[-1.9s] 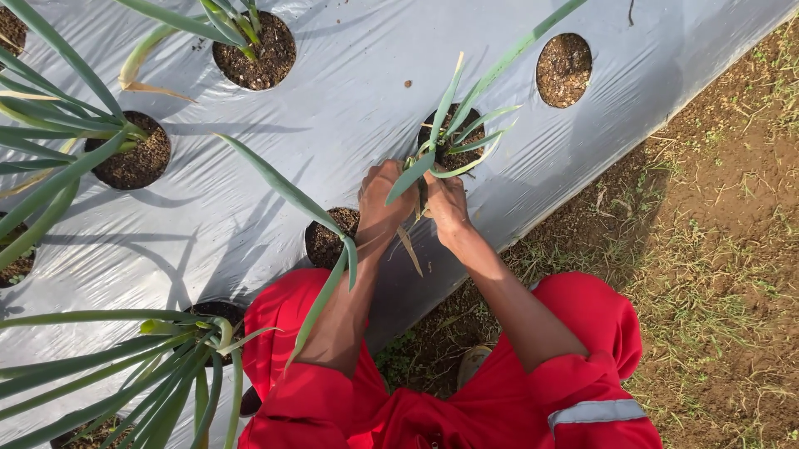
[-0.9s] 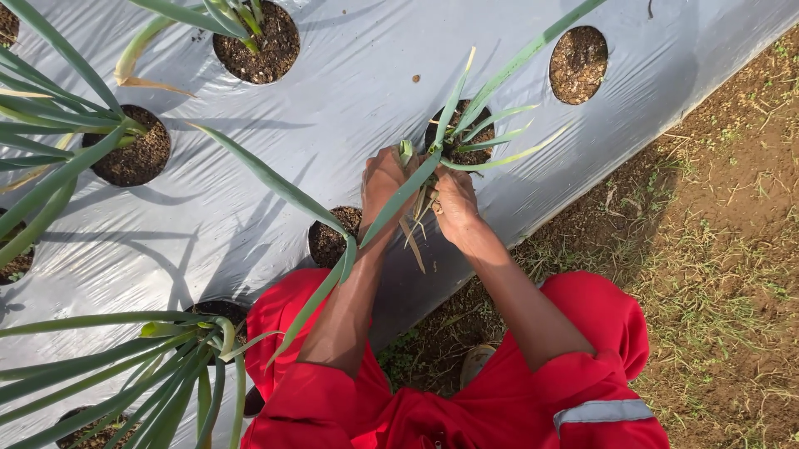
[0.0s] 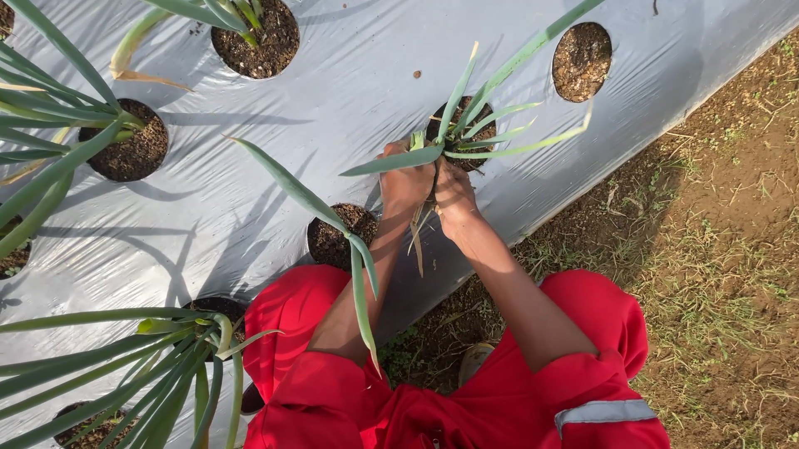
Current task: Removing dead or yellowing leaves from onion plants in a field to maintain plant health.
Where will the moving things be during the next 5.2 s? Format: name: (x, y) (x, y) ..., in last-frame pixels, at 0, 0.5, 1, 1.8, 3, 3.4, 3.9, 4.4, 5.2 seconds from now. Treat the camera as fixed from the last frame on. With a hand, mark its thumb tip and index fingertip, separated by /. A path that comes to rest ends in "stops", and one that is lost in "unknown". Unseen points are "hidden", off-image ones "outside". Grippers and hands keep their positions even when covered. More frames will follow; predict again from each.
bunch of withered onion leaves: (416, 145) (401, 128) (411, 127) (422, 126) (416, 129) (427, 129) (425, 129) (413, 121) (426, 116)
left hand: (427, 158)/(421, 156) (423, 117)/(419, 114) (436, 124)/(434, 122) (451, 133)/(450, 126) (437, 153)/(434, 148) (456, 141)/(453, 136) (451, 137)/(449, 133) (446, 115)/(438, 109) (450, 128)/(446, 123)
right hand: (434, 153)/(418, 167) (442, 171)/(429, 183) (484, 117)/(478, 116) (454, 150)/(454, 143) (461, 148)/(474, 137) (462, 155)/(467, 157) (456, 140)/(463, 127) (498, 102)/(495, 127) (486, 102)/(474, 122)

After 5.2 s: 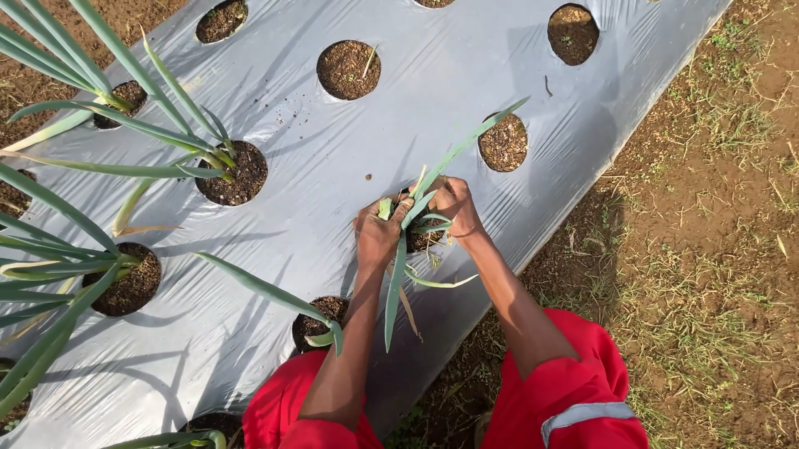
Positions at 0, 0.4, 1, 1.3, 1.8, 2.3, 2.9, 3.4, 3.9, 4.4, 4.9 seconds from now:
bunch of withered onion leaves: (385, 208) (383, 208) (390, 214) (389, 212) (389, 211) (390, 211) (365, 245) (416, 420) outside hidden hidden
left hand: (406, 215)/(402, 211) (405, 212)/(403, 208) (412, 215)/(411, 217) (407, 223)/(406, 225) (407, 219)/(405, 220) (402, 225)/(401, 228) (373, 247)/(377, 248) (393, 405)/(419, 430) unknown
right hand: (431, 188)/(426, 205) (429, 197)/(429, 208) (419, 193)/(413, 203) (413, 201)/(410, 213) (409, 202)/(419, 221) (420, 186)/(425, 197) (454, 200)/(467, 222) (430, 375)/(440, 399) unknown

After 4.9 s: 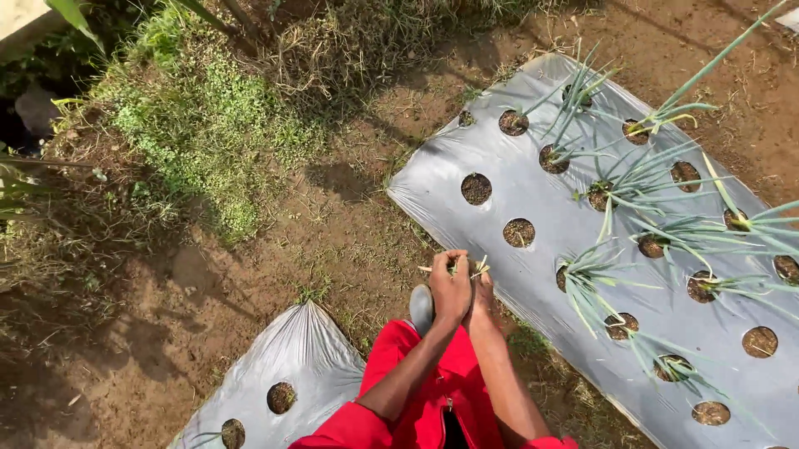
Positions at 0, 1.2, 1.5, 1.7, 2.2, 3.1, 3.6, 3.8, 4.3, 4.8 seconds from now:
bunch of withered onion leaves: (462, 268) (372, 35) outside outside outside hidden hidden hidden hidden hidden
left hand: (462, 260)/(465, 255) (374, 26)/(365, 44) outside outside outside outside outside outside outside outside
right hand: (460, 262)/(453, 260) (367, 13)/(371, 21) outside outside outside (469, 72)/(466, 68) (545, 16)/(538, 23) (543, 17)/(542, 19) outside outside

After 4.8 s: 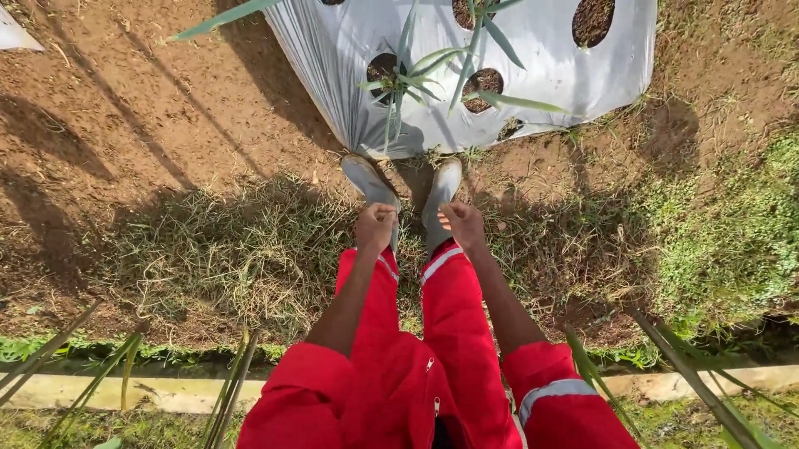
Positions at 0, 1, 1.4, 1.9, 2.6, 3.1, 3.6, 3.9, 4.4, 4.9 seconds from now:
left hand: (393, 214)/(395, 210) (443, 181)/(446, 184) (468, 164)/(466, 162) (548, 155)/(536, 161) (643, 35)/(638, 38) outside outside outside outside outside
right hand: (442, 207)/(439, 208) (488, 189)/(485, 189) (516, 172)/(509, 169) (619, 130)/(603, 135) outside outside outside outside outside outside

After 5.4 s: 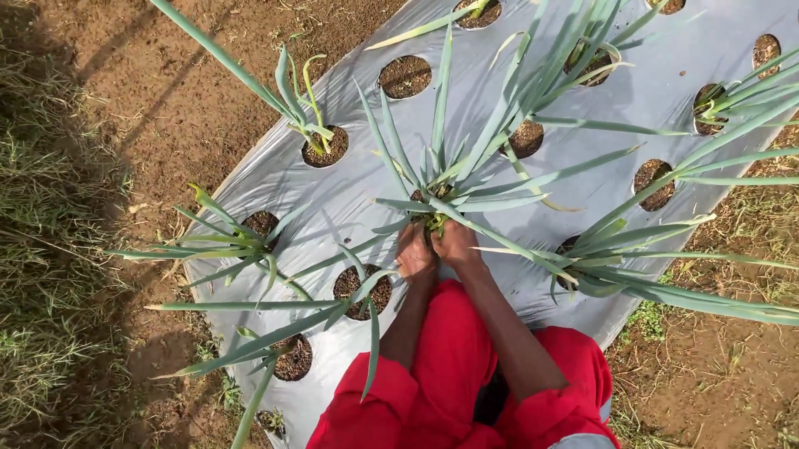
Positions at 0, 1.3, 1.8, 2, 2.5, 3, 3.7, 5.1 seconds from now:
small green weed sprig: (434, 223) (435, 219) (438, 218) (436, 215) (436, 222) (426, 220) (482, 218) (472, 237)
left hand: (438, 228)/(426, 219) (441, 226)/(427, 222) (429, 219)/(424, 211) (426, 224)/(420, 214) (431, 223)/(427, 215) (447, 233)/(431, 220) (462, 233)/(461, 227) (454, 222)/(447, 219)
right hand: (432, 233)/(444, 235) (434, 226)/(441, 222) (436, 234)/(443, 224) (430, 227)/(432, 221) (426, 230)/(431, 223) (433, 230)/(436, 231) (475, 213)/(487, 204) (476, 227)/(468, 228)

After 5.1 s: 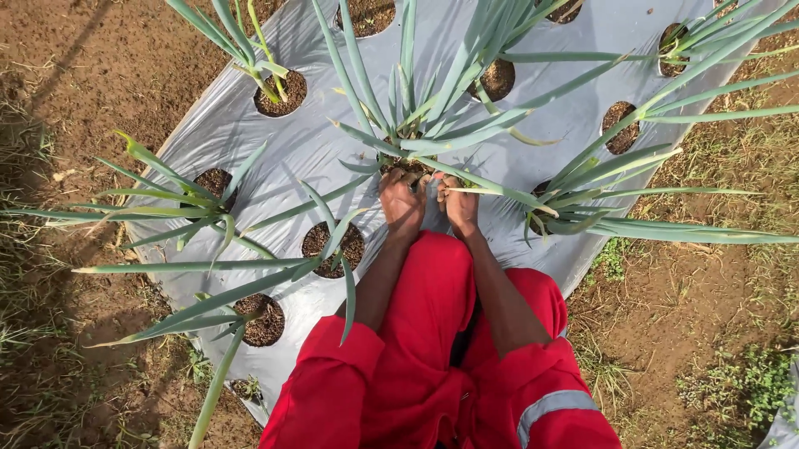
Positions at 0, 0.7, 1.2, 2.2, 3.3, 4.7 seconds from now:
small green weed sprig: (442, 187) (445, 187) (420, 193) (420, 197) (416, 196) (445, 205)
left hand: (423, 167)/(416, 164) (413, 164)/(409, 172) (413, 189)/(414, 188) (410, 173)/(419, 186) (420, 176)/(411, 188) (459, 181)/(450, 183)
right hand: (445, 176)/(437, 177) (448, 172)/(437, 178) (426, 195)/(433, 196) (447, 221)/(441, 201) (426, 130)/(424, 110) unknown

